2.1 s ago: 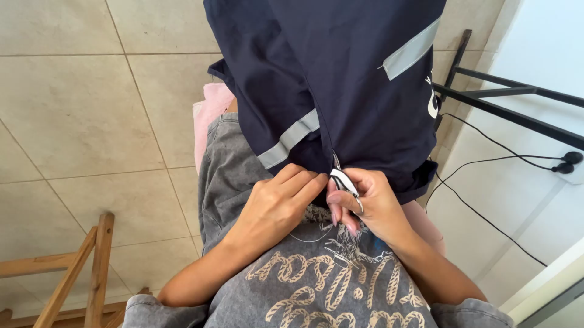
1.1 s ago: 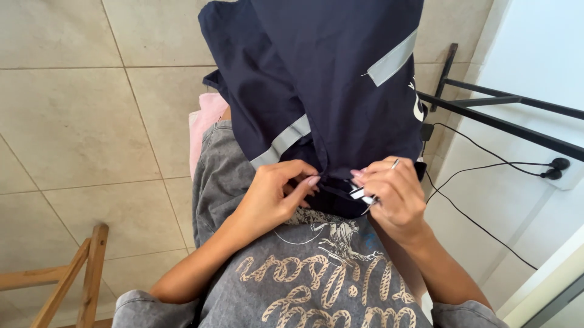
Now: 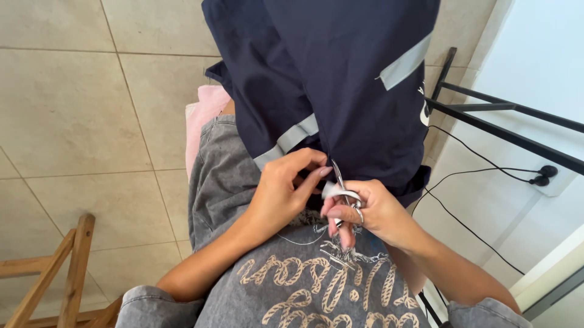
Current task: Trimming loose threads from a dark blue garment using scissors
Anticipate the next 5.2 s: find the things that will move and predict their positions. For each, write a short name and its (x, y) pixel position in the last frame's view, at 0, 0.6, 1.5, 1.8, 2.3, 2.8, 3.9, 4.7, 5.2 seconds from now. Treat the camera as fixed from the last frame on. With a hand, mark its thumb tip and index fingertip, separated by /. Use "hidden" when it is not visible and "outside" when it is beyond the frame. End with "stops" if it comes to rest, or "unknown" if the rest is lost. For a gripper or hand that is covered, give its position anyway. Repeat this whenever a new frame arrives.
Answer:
dark blue garment with reflective stripes: (328, 91) (327, 93) (326, 92) (326, 94) (327, 96) (327, 95) (342, 80) (347, 70) (347, 115)
small scissors with white handle trim: (343, 190) (345, 189) (344, 182) (344, 185) (342, 182) (343, 178) (425, 146) (393, 250) (451, 109)
left hand: (328, 168)/(329, 164) (327, 169)/(328, 164) (326, 169)/(332, 165) (325, 170)/(333, 166) (327, 169)/(333, 166) (324, 172)/(334, 169) outside (498, 55)/outside (294, 18)/outside
right hand: (326, 215)/(323, 212) (331, 200)/(325, 209) (325, 190)/(325, 199) (323, 196)/(325, 203) (321, 185)/(322, 200) (324, 182)/(324, 200) (400, 139)/(406, 138) (386, 234)/(394, 219) (436, 90)/(443, 74)

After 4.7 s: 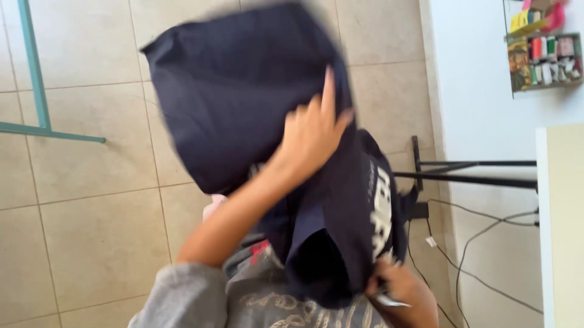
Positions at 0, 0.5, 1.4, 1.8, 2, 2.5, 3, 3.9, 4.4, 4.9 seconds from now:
dark blue garment with reflective stripes: (287, 146) (311, 183) (310, 160) (299, 166) (303, 168) (304, 169) (304, 172) (297, 169) stops
small scissors with white handle trim: (387, 297) (384, 164) (343, 220) (321, 254) (324, 251) (326, 248) (305, 243) (307, 210) stops
left hand: (351, 115)/(328, 70) (259, 130)/(233, 128) (280, 159)/(275, 158) (286, 207)/(291, 201) (297, 204)/(290, 208) (296, 202)/(293, 205) (290, 217)/(291, 216) (286, 213)/(293, 211) (282, 214)/(292, 213) (284, 218)/(292, 217)
right hand: (376, 281)/(377, 264) (366, 153)/(369, 144) (326, 216)/(327, 207) (311, 253)/(312, 234) (311, 261)/(313, 227) (310, 262)/(313, 229) (291, 256)/(298, 258) (306, 209)/(296, 229) (296, 218)/(294, 232) (303, 212)/(295, 228)

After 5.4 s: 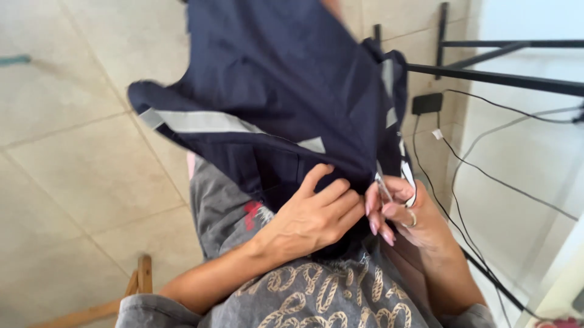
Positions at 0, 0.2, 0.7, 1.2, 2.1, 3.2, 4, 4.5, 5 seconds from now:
dark blue garment with reflective stripes: (287, 118) (293, 115) (285, 114) (287, 116) (298, 108) (311, 115) (311, 115) (297, 114) (288, 113)
small scissors with white handle trim: (389, 195) (386, 208) (384, 217) (384, 220) (378, 232) (399, 269) (381, 278) (398, 214) (382, 214)
left hand: (354, 204)/(352, 206) (358, 205)/(351, 209) (366, 208)/(356, 214) (366, 207)/(361, 212) (394, 246)/(379, 219) (390, 277)/(388, 268) (384, 268)/(379, 261) (355, 206)/(353, 212) (357, 224)/(347, 227)
right hand: (385, 211)/(369, 210) (363, 231)/(363, 217) (365, 247)/(368, 235) (368, 243)/(368, 244) (381, 227)/(376, 180) (400, 260)/(380, 241) (400, 291)/(356, 245) (401, 240)/(383, 223) (390, 234)/(371, 236)

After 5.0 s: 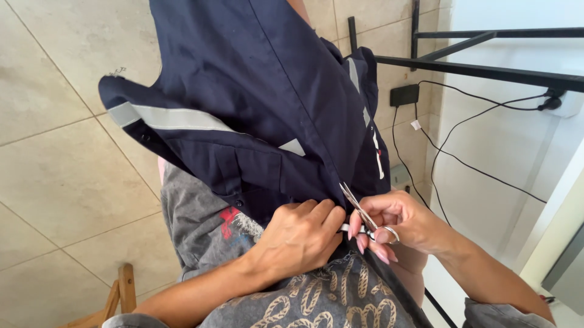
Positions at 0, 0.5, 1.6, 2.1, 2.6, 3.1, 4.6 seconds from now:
small scissors with white handle trim: (363, 214) (367, 217) (358, 209) (353, 201) (350, 193) (351, 187) (355, 190)
left hand: (339, 225)/(329, 229) (337, 227)/(328, 231) (338, 226)/(333, 228) (337, 231)/(334, 230) (336, 232)/(348, 216) (339, 232)/(345, 227) (347, 235)/(359, 226)
right hand: (371, 235)/(354, 236) (379, 237)/(359, 241) (353, 234)/(351, 230) (355, 221)/(344, 219) (356, 215)/(339, 213) (353, 208)/(339, 205) (355, 209)/(344, 206)

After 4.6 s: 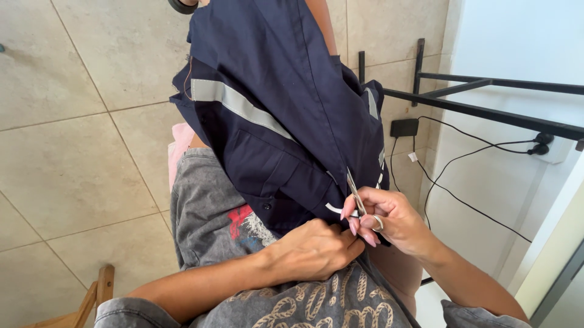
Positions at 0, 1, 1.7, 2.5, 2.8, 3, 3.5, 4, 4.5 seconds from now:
small scissors with white handle trim: (360, 202) (358, 200) (359, 188) (367, 203) (364, 199) (362, 196) (356, 186) (359, 184) (368, 176)
left hand: (347, 246)/(359, 239) (351, 249)/(357, 244) (351, 251)/(347, 252) (353, 254)/(348, 256) (353, 254)/(348, 256) (353, 253)/(347, 256) (355, 253)/(348, 257) (360, 256)/(355, 259) (368, 252)/(363, 258)
right hand: (359, 219)/(347, 217) (353, 219)/(346, 217) (359, 199)/(345, 202) (370, 220)/(357, 223) (367, 213)/(352, 217) (363, 208)/(349, 214) (353, 191)/(340, 196) (357, 188)/(345, 197) (369, 191)/(351, 187)

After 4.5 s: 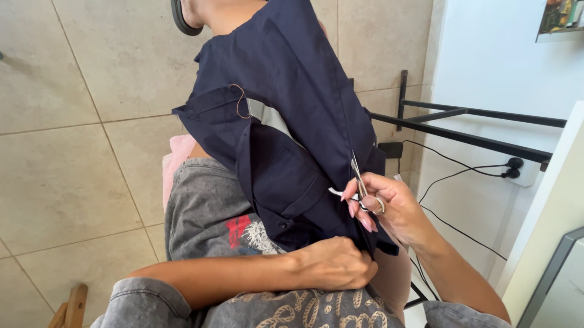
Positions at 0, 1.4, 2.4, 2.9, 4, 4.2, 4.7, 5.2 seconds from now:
dark blue garment with reflective stripes: (290, 138) (306, 151) (331, 196) (331, 203) (339, 201) (336, 199) (337, 201) (334, 205)
small scissors with white handle trim: (362, 187) (342, 180) (395, 267) (386, 293) (376, 281) (379, 283) (380, 284) (379, 289)
left hand: (360, 263)/(355, 269) (271, 24)/(253, 41) (319, 196)/(321, 179) (348, 259)/(341, 234) (363, 275)/(370, 265) (367, 278)/(363, 266) (356, 268)/(350, 247) (357, 268)/(358, 262)
right hand: (364, 199)/(346, 197) (335, 198)/(326, 182) (410, 310)/(363, 272) outside/(356, 296) (380, 315)/(355, 295) (388, 325)/(354, 294) (383, 324)/(356, 297) outside/(348, 298)

